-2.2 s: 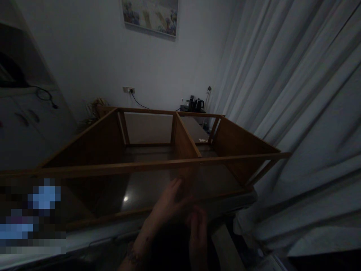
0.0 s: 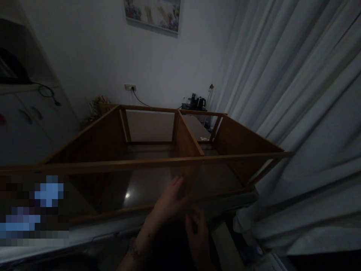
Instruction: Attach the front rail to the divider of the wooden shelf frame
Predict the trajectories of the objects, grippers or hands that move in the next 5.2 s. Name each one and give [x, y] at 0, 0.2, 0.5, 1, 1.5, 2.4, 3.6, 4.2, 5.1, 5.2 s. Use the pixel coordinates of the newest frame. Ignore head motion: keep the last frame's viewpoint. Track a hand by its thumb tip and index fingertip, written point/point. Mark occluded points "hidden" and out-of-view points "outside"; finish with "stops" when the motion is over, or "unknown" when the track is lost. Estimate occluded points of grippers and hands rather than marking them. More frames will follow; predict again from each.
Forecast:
right hand: [189, 216]/[191, 208] [189, 215]/[186, 220] [190, 217]/[184, 229] [190, 217]/[185, 228] [191, 217]/[186, 229] [190, 217]/[185, 223] [190, 217]/[186, 227] [190, 216]/[186, 225] stops

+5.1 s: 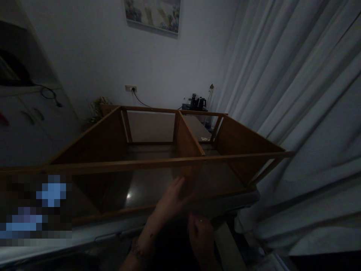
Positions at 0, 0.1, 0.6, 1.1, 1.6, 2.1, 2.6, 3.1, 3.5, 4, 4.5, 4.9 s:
right hand: [192, 216]/[187, 224] [191, 216]/[186, 224] [191, 216]/[187, 226] [189, 216]/[186, 229] [193, 216]/[190, 236] [193, 219]/[193, 234] [193, 217]/[193, 234] [194, 216]/[191, 227] [193, 215]/[190, 227] [190, 218]/[192, 220] [192, 215]/[192, 223] [193, 217]/[191, 224]

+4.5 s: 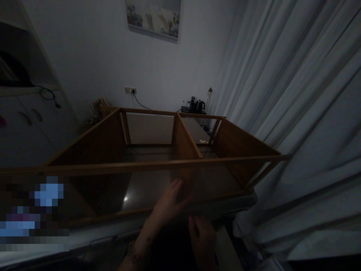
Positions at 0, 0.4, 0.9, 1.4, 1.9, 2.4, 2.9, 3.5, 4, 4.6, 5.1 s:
right hand: [190, 218]/[189, 226] [190, 220]/[188, 227] [191, 220]/[188, 217] [191, 219]/[190, 214] [187, 225]/[181, 215] [187, 225]/[180, 216] [189, 223]/[185, 214] [193, 220]/[188, 212] [190, 225]/[186, 214] [189, 220]/[189, 216] [188, 222]/[186, 228]

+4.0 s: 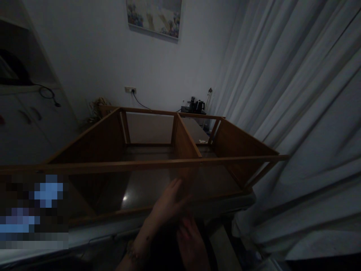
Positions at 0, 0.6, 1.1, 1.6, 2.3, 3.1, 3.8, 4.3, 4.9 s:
right hand: [189, 224]/[185, 213] [188, 220]/[188, 215] [187, 221]/[185, 227] [186, 219]/[177, 230] [188, 217]/[176, 231] [192, 220]/[188, 237] [188, 218]/[188, 235] [188, 218]/[187, 232] [191, 223]/[186, 222]

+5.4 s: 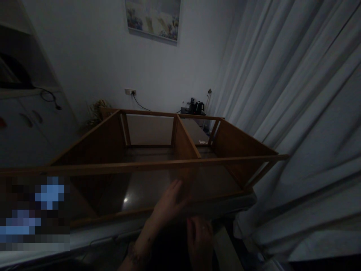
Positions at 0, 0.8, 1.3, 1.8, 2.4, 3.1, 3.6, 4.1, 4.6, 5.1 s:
right hand: [190, 222]/[187, 223] [191, 222]/[192, 220] [188, 225]/[182, 219] [184, 227]/[182, 225] [187, 226]/[183, 218] [196, 227]/[185, 219] [198, 226]/[185, 218] [197, 227]/[187, 217] [186, 226]/[185, 219] [185, 221]/[183, 221]

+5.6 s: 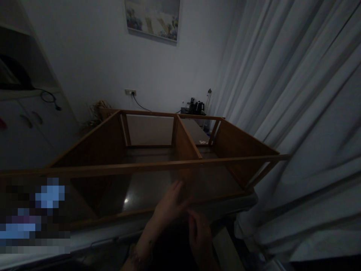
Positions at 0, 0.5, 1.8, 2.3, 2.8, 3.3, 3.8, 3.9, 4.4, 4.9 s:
small metal hex key: [188, 212] [192, 213] [188, 219] [188, 218] [189, 215] [188, 218] [189, 217] [189, 217] [188, 217] [187, 219]
right hand: [192, 220]/[187, 213] [196, 218]/[197, 207] [189, 221]/[189, 224] [188, 221]/[187, 220] [189, 220]/[192, 211] [188, 221]/[184, 232] [189, 220]/[179, 229] [190, 219]/[179, 229] [188, 220]/[180, 233] [189, 224]/[185, 225]

